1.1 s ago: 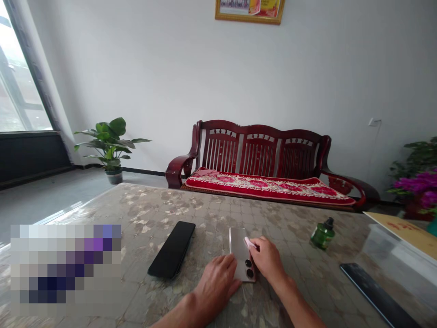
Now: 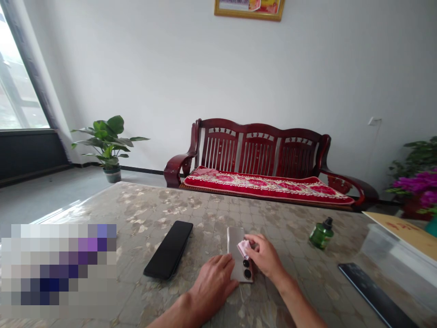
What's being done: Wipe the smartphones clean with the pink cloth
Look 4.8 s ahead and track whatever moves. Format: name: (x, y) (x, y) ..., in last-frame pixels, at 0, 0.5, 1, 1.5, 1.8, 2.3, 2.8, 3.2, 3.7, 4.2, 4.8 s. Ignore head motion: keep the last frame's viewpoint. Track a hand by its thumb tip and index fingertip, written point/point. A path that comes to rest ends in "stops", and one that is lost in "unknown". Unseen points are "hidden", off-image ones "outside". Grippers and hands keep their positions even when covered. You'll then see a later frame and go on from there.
small pink cloth: (244, 247) (243, 244) (241, 242) (240, 239) (240, 241) (239, 242) (236, 230) (237, 230) (234, 233) (235, 226) (246, 236)
right hand: (246, 247)/(244, 238) (244, 245)/(244, 242) (241, 247)/(236, 241) (243, 243)/(234, 239) (243, 245)/(234, 238) (243, 245)/(234, 241) (239, 231)/(233, 232) (242, 234)/(235, 233) (238, 236)/(232, 236) (237, 228)/(232, 231) (250, 239)/(243, 239)

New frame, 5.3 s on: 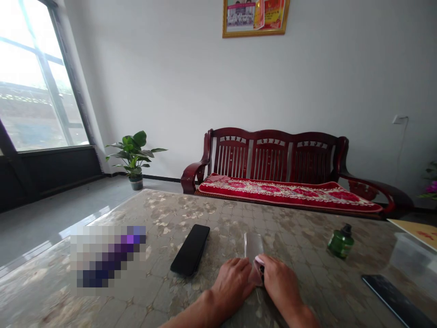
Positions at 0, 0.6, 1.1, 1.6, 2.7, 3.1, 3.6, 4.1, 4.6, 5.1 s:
rose-gold smartphone: (254, 256) (252, 261) (255, 265) (251, 258) (255, 276) stops
small pink cloth: (259, 261) (261, 252) (267, 251) (272, 246) (253, 260) (255, 243) (256, 251) (256, 259) (256, 259) (256, 249)
left hand: (254, 285)/(253, 276) (248, 269)/(248, 272) (242, 273)/(260, 256) (247, 272)/(245, 246) (256, 311)/(258, 275) stops
right hand: (268, 264)/(256, 260) (268, 256)/(258, 249) (269, 252)/(262, 246) (276, 250)/(270, 242) (258, 262)/(252, 265) (259, 244)/(255, 248) (261, 252)/(257, 256) (262, 260)/(256, 265) (262, 262)/(256, 267) (259, 251)/(256, 257)

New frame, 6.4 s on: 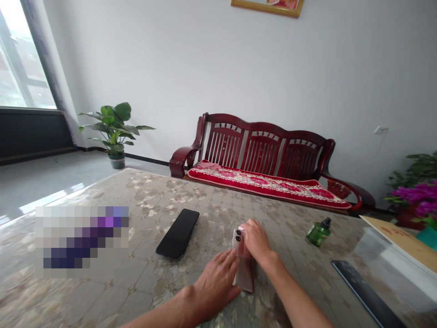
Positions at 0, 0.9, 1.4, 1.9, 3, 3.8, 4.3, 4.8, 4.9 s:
rose-gold smartphone: (242, 260) (242, 260) (242, 260) (242, 260) (238, 249) stops
small pink cloth: (241, 228) (251, 244) (250, 247) (246, 240) (240, 240) (240, 247) (244, 248) stops
left hand: (241, 288)/(243, 260) (241, 286)/(243, 262) (241, 286)/(243, 262) (241, 285)/(242, 260) (234, 273)/(237, 263) (231, 268)/(228, 258) (227, 270)/(230, 257) (223, 269)/(231, 254) (223, 268)/(230, 254)
right hand: (245, 229)/(241, 233) (258, 246)/(252, 248) (258, 250)/(250, 252) (252, 242)/(245, 245) (247, 242)/(240, 246) (246, 249)/(237, 248) (245, 249)/(239, 246) (246, 246)/(242, 241) (246, 245)/(242, 241)

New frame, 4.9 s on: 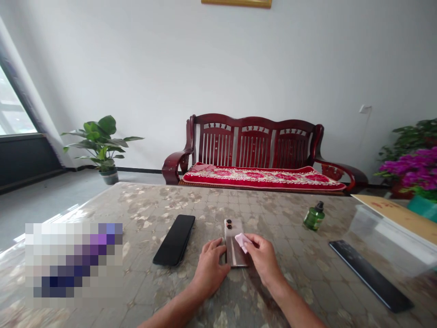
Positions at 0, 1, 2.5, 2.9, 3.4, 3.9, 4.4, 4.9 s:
small pink cloth: (242, 241) (240, 240) (238, 229) (249, 221) (245, 224) (240, 227) (249, 220) (257, 227)
left hand: (223, 268)/(230, 252) (226, 260)/(235, 247) (221, 252)/(226, 236) (222, 255)/(228, 236) (222, 255)/(227, 235) (221, 255)/(225, 233) (223, 254)/(229, 242) (223, 257)/(231, 245)
right hand: (242, 241)/(239, 238) (241, 240)/(238, 235) (242, 233)/(235, 232) (252, 226)/(245, 225) (247, 229)/(240, 228) (243, 233)/(237, 232) (253, 223)/(245, 221) (256, 227)/(251, 232)

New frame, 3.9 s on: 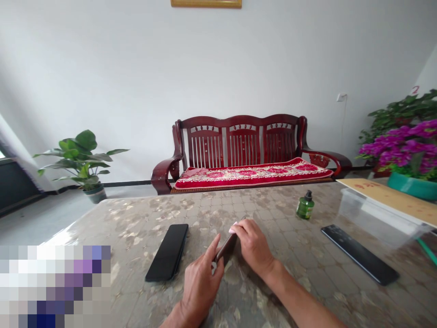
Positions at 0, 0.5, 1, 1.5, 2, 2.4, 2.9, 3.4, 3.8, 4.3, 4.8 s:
rose-gold smartphone: (227, 247) (230, 245) (233, 244) (228, 248) (227, 247) (231, 249) (238, 257) (237, 251) stops
small pink cloth: (233, 229) (241, 220) (251, 225) (232, 229) (232, 229) (241, 224) (249, 224) (240, 225) (234, 229) (230, 232) (229, 234)
left hand: (217, 260)/(219, 237) (219, 259)/(224, 246) (219, 262)/(226, 248) (219, 260)/(225, 246) (219, 260)/(224, 248) (222, 268)/(227, 252) (233, 278)/(246, 268) (240, 283)/(246, 274) stops
right hand: (236, 234)/(230, 234) (246, 222)/(238, 221) (250, 226)/(246, 231) (237, 232)/(229, 232) (239, 234)/(229, 233) (245, 225)/(238, 225) (250, 225)/(246, 221) (243, 227)/(237, 227) (237, 229)/(231, 232) (234, 231)/(227, 235) (232, 233)/(225, 236)

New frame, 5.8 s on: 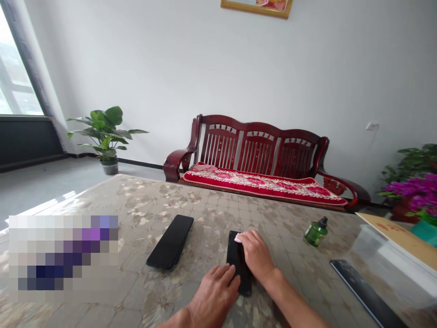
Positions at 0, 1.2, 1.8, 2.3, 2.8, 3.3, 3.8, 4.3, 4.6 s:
rose-gold smartphone: (239, 261) (239, 261) (239, 252) (238, 249) stops
small pink cloth: (238, 237) (228, 237) (235, 227) (238, 237) (239, 239) (241, 244) (242, 242) (236, 227) (233, 240)
left hand: (236, 290)/(239, 284) (237, 297)/(239, 278) (235, 279)/(240, 268) (239, 277)/(238, 268) (239, 275)/(238, 266) stops
right hand: (244, 242)/(234, 242) (233, 240)/(225, 243) (240, 230)/(233, 232) (243, 238)/(235, 240) (245, 240)/(236, 241) (247, 244)/(237, 246) (248, 244)/(238, 245) (241, 229)/(235, 232) (238, 240)/(231, 243)

